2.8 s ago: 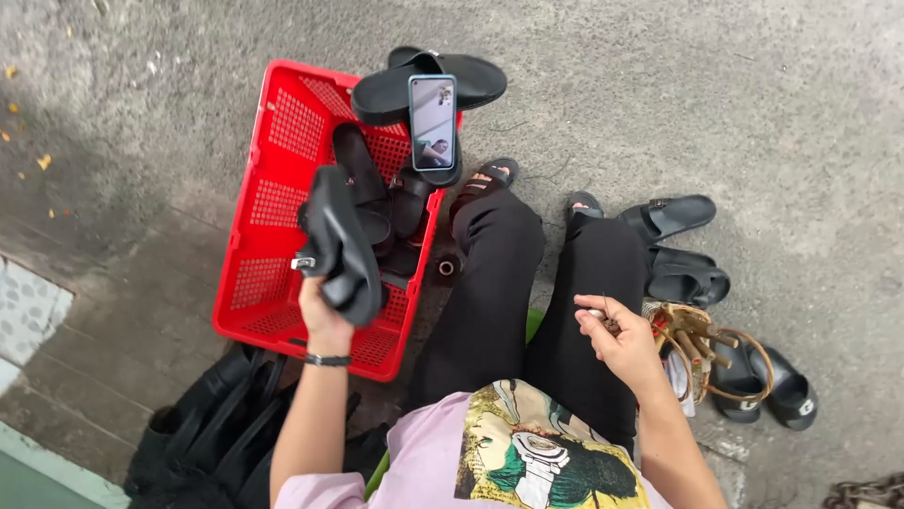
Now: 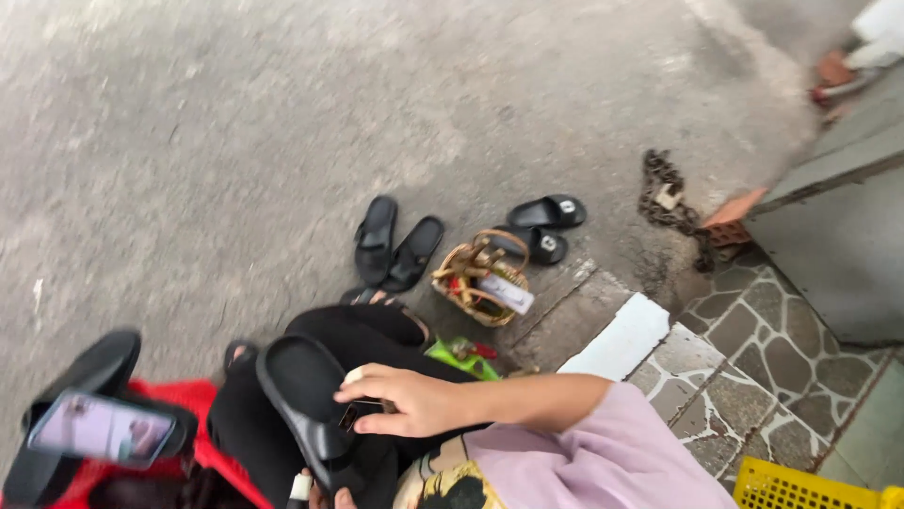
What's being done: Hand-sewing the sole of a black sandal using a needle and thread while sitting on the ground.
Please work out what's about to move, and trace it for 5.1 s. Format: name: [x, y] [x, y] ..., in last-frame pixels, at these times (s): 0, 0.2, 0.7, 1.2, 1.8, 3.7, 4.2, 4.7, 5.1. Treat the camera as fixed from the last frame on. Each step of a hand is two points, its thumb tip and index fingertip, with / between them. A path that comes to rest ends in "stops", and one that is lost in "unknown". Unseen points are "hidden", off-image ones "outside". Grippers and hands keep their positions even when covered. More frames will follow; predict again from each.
black slide sandal: [311, 413] [333, 412] [355, 376] [346, 371] [347, 367] [360, 373] stops
wooden-handled sewing awl: [367, 411] [387, 399] [429, 372] [427, 429] [438, 421] [468, 409] stops
black sewing thread: hidden hidden hidden hidden hidden [357, 478] [250, 381] outside outside
left hand: [344, 495]/[318, 474] [397, 474]/[361, 471] [426, 451]/[362, 419] [416, 454]/[353, 414] [415, 446]/[368, 427] outside outside unknown
right hand: [367, 428]/[342, 400] [362, 425]/[341, 391] [407, 380]/[386, 369] [428, 431]/[391, 428] [447, 407]/[402, 425] unknown

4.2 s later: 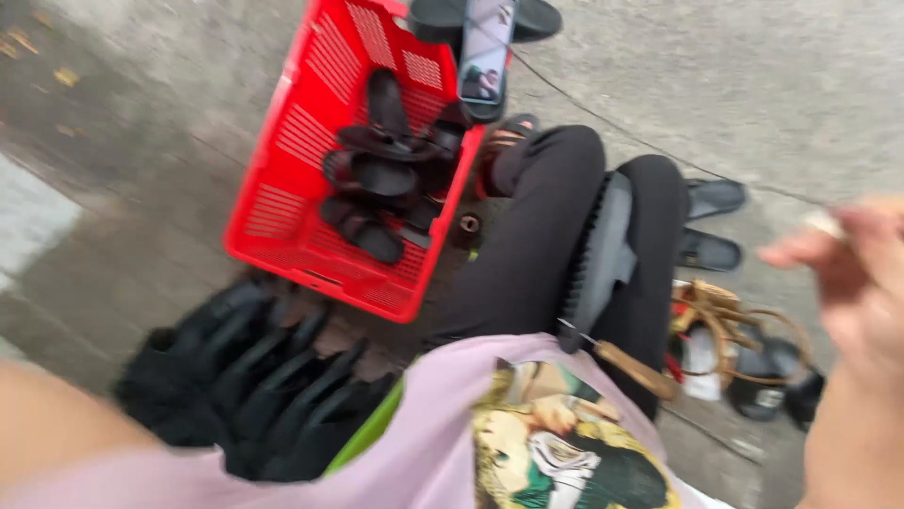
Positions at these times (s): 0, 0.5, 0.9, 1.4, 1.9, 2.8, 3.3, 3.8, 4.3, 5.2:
black slide sandal: [599, 259] [599, 259] [599, 259] [599, 259] [599, 259] [599, 259] [599, 259] [599, 259] [595, 223] [596, 227]
wooden-handled sewing awl: [630, 368] [630, 368] [630, 368] [630, 368] [603, 327] [808, 330] outside [757, 325] [601, 320] [584, 328]
black sewing thread: [657, 147] [238, 139] [447, 225] [612, 294] [626, 301] [647, 312] [865, 276] [643, 309] [475, 267] [475, 267]
right hand: [880, 229]/[854, 219] [770, 252]/[752, 240] [630, 294]/[617, 273] [655, 272]/[638, 266] [613, 325]/[610, 318] [781, 321]/[752, 330] outside [732, 374]/[714, 355] [614, 317]/[582, 287] [587, 326]/[579, 305]

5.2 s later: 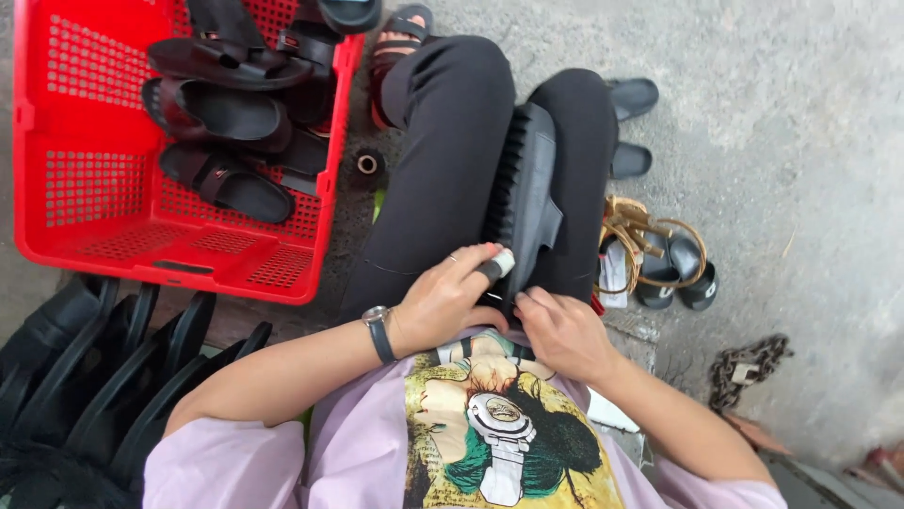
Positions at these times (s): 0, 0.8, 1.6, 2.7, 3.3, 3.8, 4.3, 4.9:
wooden-handled sewing awl: [520, 305] [534, 313] [572, 341] [565, 340] hidden hidden [573, 352] [552, 310]
black sewing thread: [388, 269] hidden [390, 292] hidden hidden hidden hidden [487, 268]
left hand: [516, 323]/[487, 275] [484, 314]/[493, 297] [521, 334]/[519, 329] [523, 320]/[513, 310] [555, 322]/[541, 253] [512, 329]/[480, 289] [505, 260]/[529, 287] [515, 286]/[518, 227]
right hand: [524, 312]/[514, 290] [522, 321]/[525, 289] [553, 349]/[542, 307] [536, 337]/[532, 343] [599, 310]/[590, 308] [663, 330]/[678, 263] [552, 340]/[538, 341] [564, 316]/[531, 293]

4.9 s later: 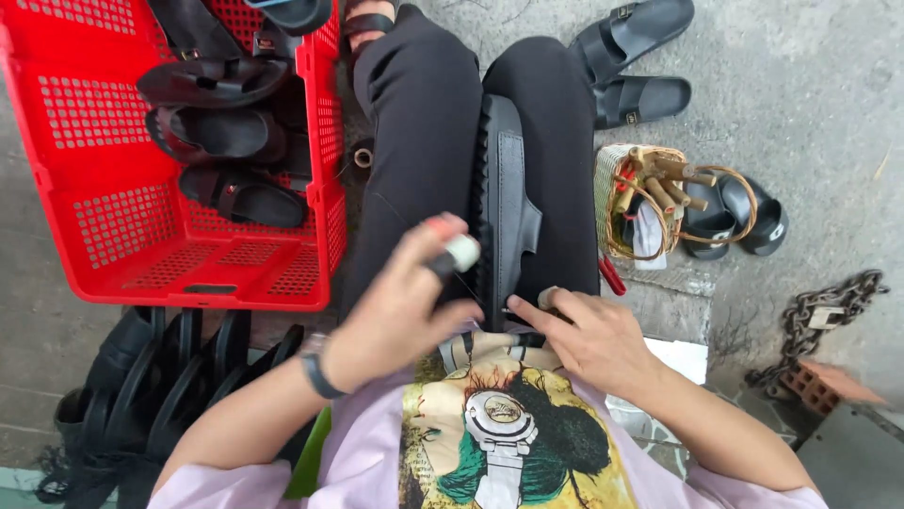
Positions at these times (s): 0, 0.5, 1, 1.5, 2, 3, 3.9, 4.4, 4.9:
wooden-handled sewing awl: [537, 317] [532, 308] [511, 298] [518, 302] [531, 313] hidden [533, 321] [526, 311] [516, 306]
black sewing thread: [459, 283] [384, 217] [384, 217] [360, 291] [424, 286] [554, 277] [459, 286] [371, 251] hidden
left hand: [481, 305]/[471, 246] [495, 320]/[468, 273] [498, 320]/[466, 278] [485, 315]/[475, 285] [499, 338]/[476, 335] [492, 328]/[463, 311] [449, 248]/[439, 206] [493, 333]/[476, 246] [460, 302]/[435, 284]
right hand: [550, 322]/[512, 301] [549, 317]/[505, 294] [520, 314]/[508, 291] [521, 312]/[517, 289] [550, 314]/[528, 303] [781, 254]/[771, 244] [550, 330]/[510, 304] [549, 321]/[503, 297] [516, 320]/[509, 298]

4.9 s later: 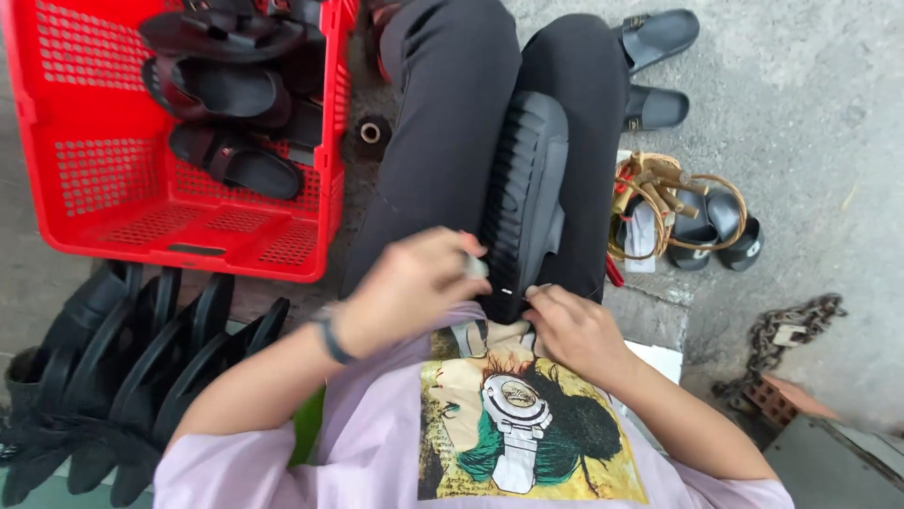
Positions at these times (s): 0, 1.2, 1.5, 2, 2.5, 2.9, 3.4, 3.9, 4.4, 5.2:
wooden-handled sewing awl: [531, 297] [538, 322] [541, 330] [556, 324] [550, 330] [553, 307] [534, 302] [555, 301] [544, 327] [585, 346]
black sewing thread: hidden [391, 266] [401, 268] [397, 283] [491, 273] [401, 224] [388, 254] [377, 282] [410, 271] [506, 305]
left hand: [485, 286]/[460, 265] [530, 316]/[497, 315] [522, 335]/[494, 337] [507, 319]/[475, 326] [489, 204]/[481, 237] [518, 317]/[500, 259] [512, 316]/[483, 290] [509, 305]/[486, 296] [526, 335]/[502, 339] [516, 272]/[512, 312]
right hand: [529, 311]/[526, 288] [602, 323]/[561, 296] [588, 343]/[564, 313] [564, 334]/[550, 293] [552, 331]/[533, 305] [554, 322]/[531, 289] [539, 310]/[529, 286] [558, 317]/[536, 289] [571, 331]/[560, 326] [563, 333]/[546, 329]

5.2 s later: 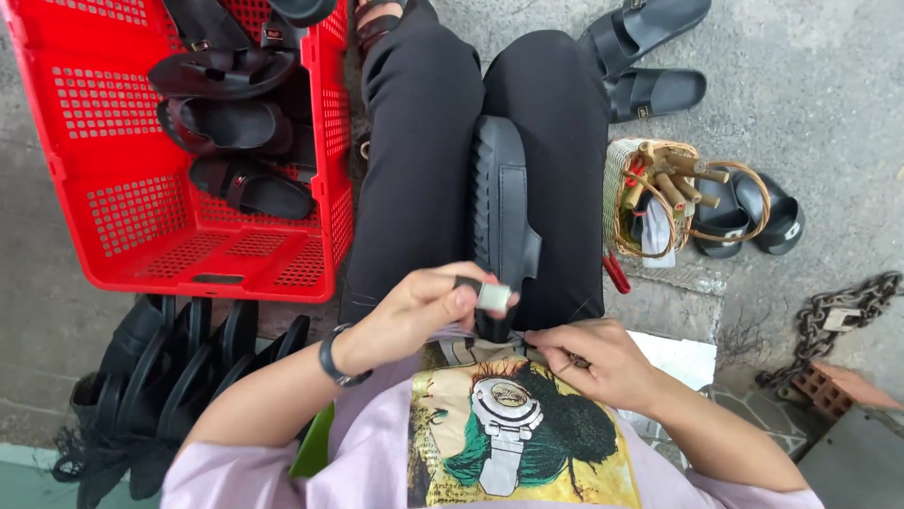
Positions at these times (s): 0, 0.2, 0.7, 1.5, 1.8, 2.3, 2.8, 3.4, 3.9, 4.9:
wooden-handled sewing awl: [569, 356] [559, 341] [533, 312] [525, 317] [515, 306] [540, 310] [529, 321] [533, 323] [558, 343] [518, 301]
black sewing thread: [477, 324] [491, 290] [365, 231] [355, 292] [352, 312] [352, 310] [370, 308] [442, 290] [506, 275] hidden
left hand: [475, 294]/[480, 332] [460, 190]/[470, 242] [492, 330]/[479, 247] [464, 337]/[482, 319] [479, 338]/[465, 283] [471, 333]/[459, 291] [493, 373]/[480, 356] [487, 352]/[451, 333] [473, 204]/[477, 246] [503, 318]/[475, 272]
right hand: [547, 344]/[529, 341] [534, 329]/[517, 325] [545, 325]/[508, 300] [522, 328]/[523, 304] [515, 324]/[517, 311] [536, 326]/[514, 296] [551, 338]/[531, 319] [534, 348]/[535, 289] [541, 341]/[522, 334] [529, 317]/[515, 292]

